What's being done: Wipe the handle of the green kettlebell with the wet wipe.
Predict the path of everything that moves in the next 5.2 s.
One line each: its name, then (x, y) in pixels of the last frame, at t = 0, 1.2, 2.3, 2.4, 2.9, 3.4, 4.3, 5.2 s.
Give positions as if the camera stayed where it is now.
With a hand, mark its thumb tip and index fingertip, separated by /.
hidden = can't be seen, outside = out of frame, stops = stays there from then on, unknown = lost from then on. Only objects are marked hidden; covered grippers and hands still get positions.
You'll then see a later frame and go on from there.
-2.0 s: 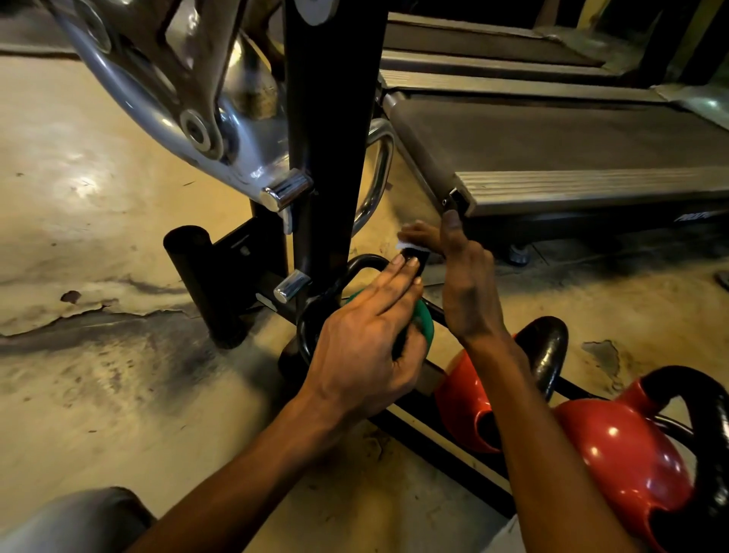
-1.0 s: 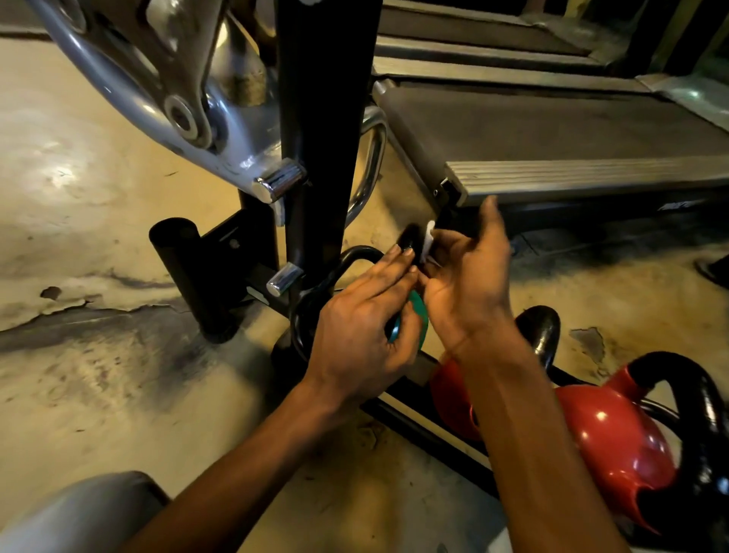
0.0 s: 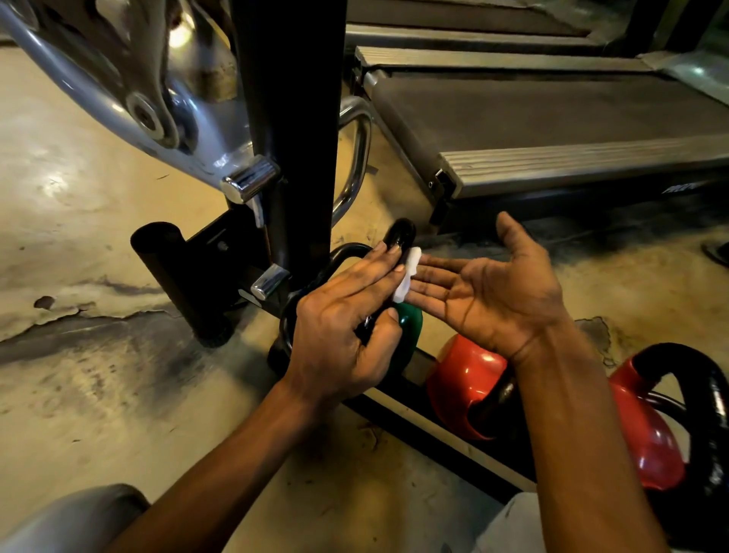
white wet wipe: (408, 274) (395, 312) (406, 303) (406, 305) (404, 273) (392, 217) (378, 243) (354, 287)
left hand: (389, 304)/(395, 261) (377, 314)/(393, 265) (452, 383)/(391, 286) (449, 383)/(386, 286) (440, 376)/(386, 287) (419, 357)/(388, 277) (403, 347)/(381, 278) (400, 450)/(376, 354)
right hand: (488, 210)/(403, 260) (474, 210)/(393, 291) (479, 220)/(384, 300) (486, 217)/(393, 293) (470, 214)/(391, 260) (450, 184)/(393, 205) (428, 222)/(379, 235) (383, 345)/(360, 275)

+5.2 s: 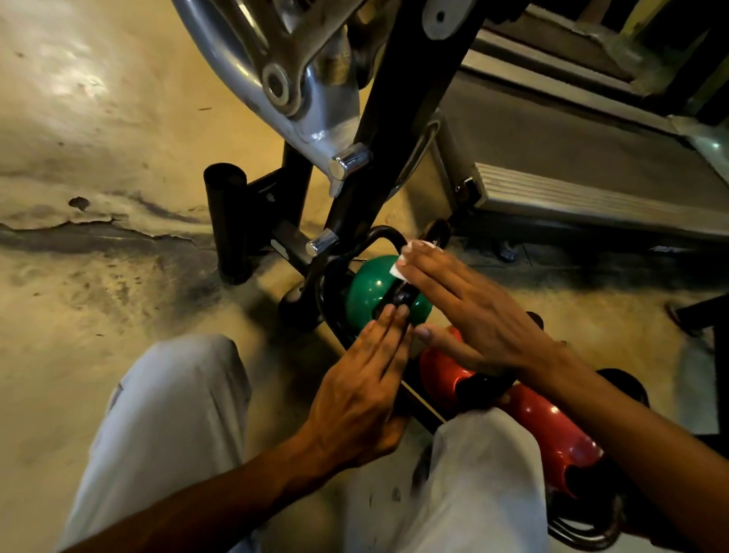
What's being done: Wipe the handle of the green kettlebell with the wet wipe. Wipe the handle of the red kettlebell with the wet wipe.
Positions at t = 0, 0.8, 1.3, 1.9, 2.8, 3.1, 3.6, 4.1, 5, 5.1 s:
white wet wipe: (403, 266) (385, 282) (381, 291) (403, 271) (413, 240) (416, 232) (388, 276) (426, 292) (547, 333) (532, 334)
left hand: (404, 396)/(405, 321) (389, 416)/(397, 350) (385, 410)/(399, 343) (405, 358)/(403, 289) (404, 342)/(408, 287) (406, 341)/(409, 287) (404, 336)/(413, 285) (402, 332)/(413, 282) (500, 424)/(523, 368) (502, 426)/(526, 370)
right hand: (417, 315)/(408, 257) (381, 362)/(375, 305) (389, 348)/(379, 305) (405, 269)/(400, 266) (476, 188)/(437, 214) (482, 207)/(424, 237) (457, 275)/(402, 277) (421, 301)/(417, 289) (562, 352)/(559, 324) (544, 365)/(538, 334)

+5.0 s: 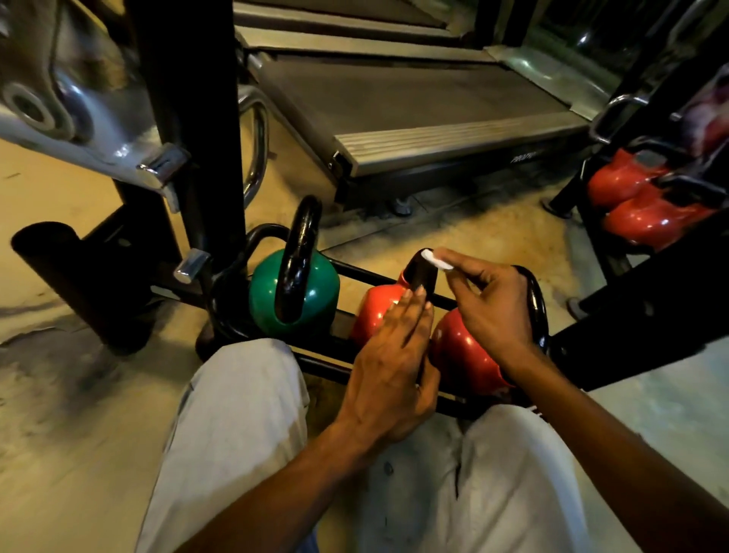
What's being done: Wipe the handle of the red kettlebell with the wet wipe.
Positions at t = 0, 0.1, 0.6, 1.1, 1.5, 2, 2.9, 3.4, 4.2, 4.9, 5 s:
white wet wipe: (435, 260) (425, 266) (436, 271) (439, 279) (438, 267) (407, 280) hidden hidden (416, 255) (421, 281) (416, 292)
left hand: (428, 358)/(428, 300) (431, 358)/(431, 301) (436, 350)/(430, 292) (432, 343)/(431, 288) (432, 344)/(431, 292) (436, 338)/(430, 289) (434, 339)/(429, 290) (433, 341)/(428, 290) (422, 328)/(423, 293) (400, 264)/(420, 261) (401, 268)/(420, 261)
right hand: (453, 271)/(441, 248) (445, 289)/(429, 264) (473, 261)/(430, 264) (492, 242)/(430, 273) (468, 225)/(427, 266) (465, 222)/(434, 263) (389, 239)/(410, 277) (395, 233)/(409, 272) (429, 264)/(411, 267) (419, 344)/(404, 300) (413, 365)/(403, 312)

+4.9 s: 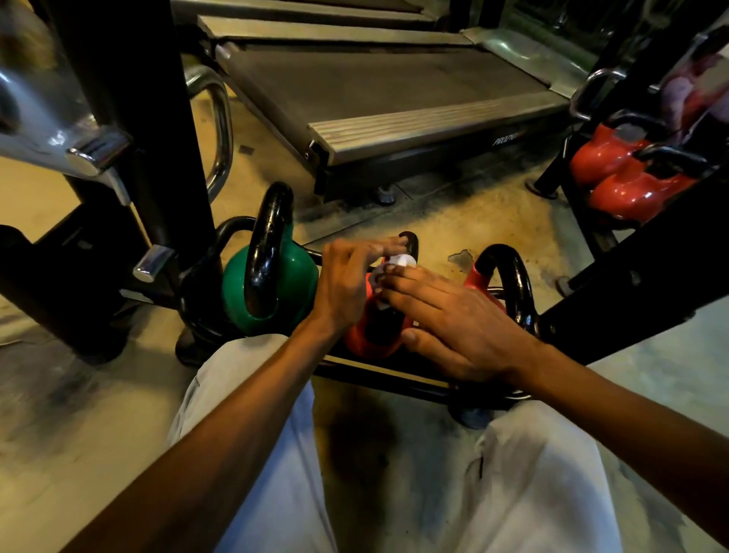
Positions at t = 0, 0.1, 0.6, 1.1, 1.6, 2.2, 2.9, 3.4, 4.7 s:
white wet wipe: (399, 265) (394, 276) (417, 285) (413, 281) (412, 296) (411, 313) (398, 327) (388, 324) (406, 294)
left hand: (375, 248)/(398, 244) (377, 252)/(398, 245) (413, 280)/(425, 261) (402, 267)/(418, 251) (402, 266)/(422, 258) (404, 264)/(424, 256) (400, 261)/(422, 258) (379, 246)/(417, 264) (381, 242)/(418, 261)
right hand: (400, 330)/(383, 286) (395, 353)/(382, 299) (405, 359)/(405, 300) (429, 300)/(407, 275) (457, 279)/(396, 290) (460, 289)/(408, 293) (355, 363)/(402, 312) (358, 403)/(366, 348) (358, 360)/(388, 294)

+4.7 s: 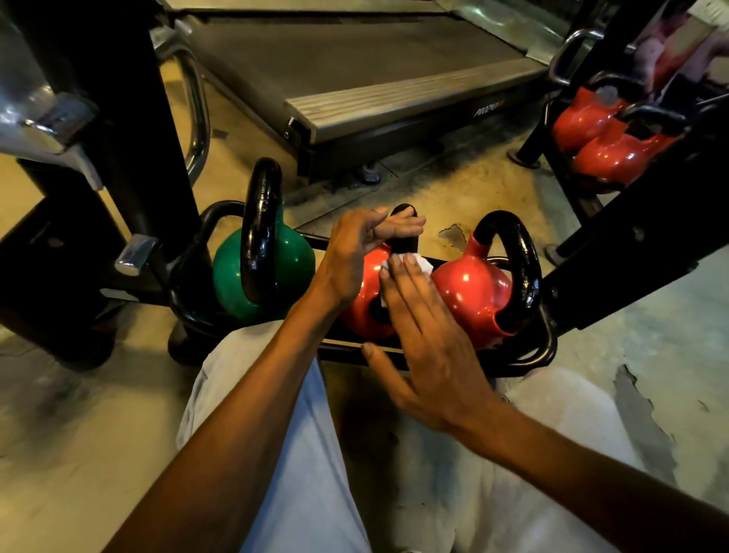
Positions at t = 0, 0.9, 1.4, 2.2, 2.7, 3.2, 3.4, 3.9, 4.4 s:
white wet wipe: (412, 266) (418, 283) (420, 263) (415, 219) (445, 239) (472, 257) (551, 221) (543, 223) (537, 224)
left hand: (382, 213)/(420, 232) (409, 232)/(426, 230) (408, 241)/(421, 228) (408, 322)/(404, 275) (422, 302)/(415, 270) (489, 256)/(476, 232) (538, 279)/(519, 252) (556, 325)/(548, 272) (563, 305)/(548, 252)
right hand: (368, 338)/(394, 268) (429, 250)/(399, 263) (440, 232)/(403, 244) (423, 249)/(393, 232) (423, 235)/(405, 233) (477, 248)/(470, 228) (557, 206)/(544, 197) (570, 230)/(521, 217) (599, 177)/(507, 220)

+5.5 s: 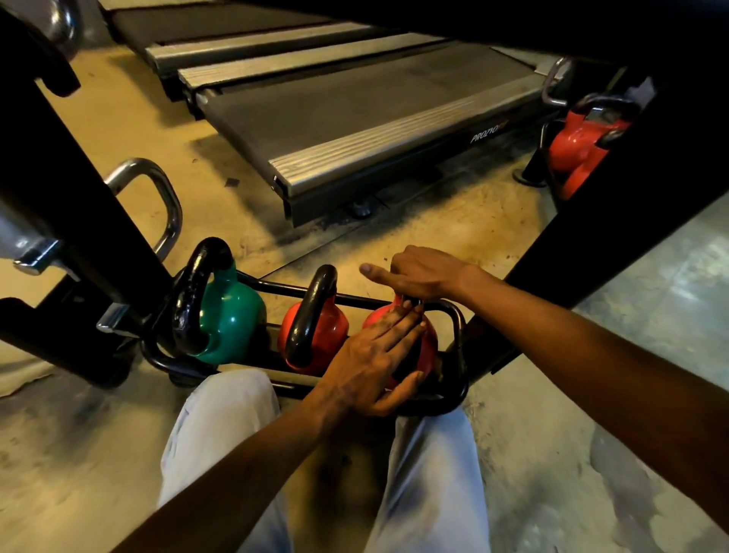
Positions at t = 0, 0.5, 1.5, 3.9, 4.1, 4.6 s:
white wet wipe: hidden hidden (402, 299) (418, 321) (403, 334) (404, 317)
left hand: (419, 367)/(420, 316) (418, 366)/(423, 317) (418, 365)/(423, 313) (407, 314)/(422, 296) (408, 312)/(424, 294) (411, 298)/(425, 293)
right hand: (364, 269)/(410, 296) (431, 232)/(413, 268) (453, 253)/(426, 282) (385, 404)/(390, 346) (403, 406)/(397, 356) (404, 387)/(394, 345)

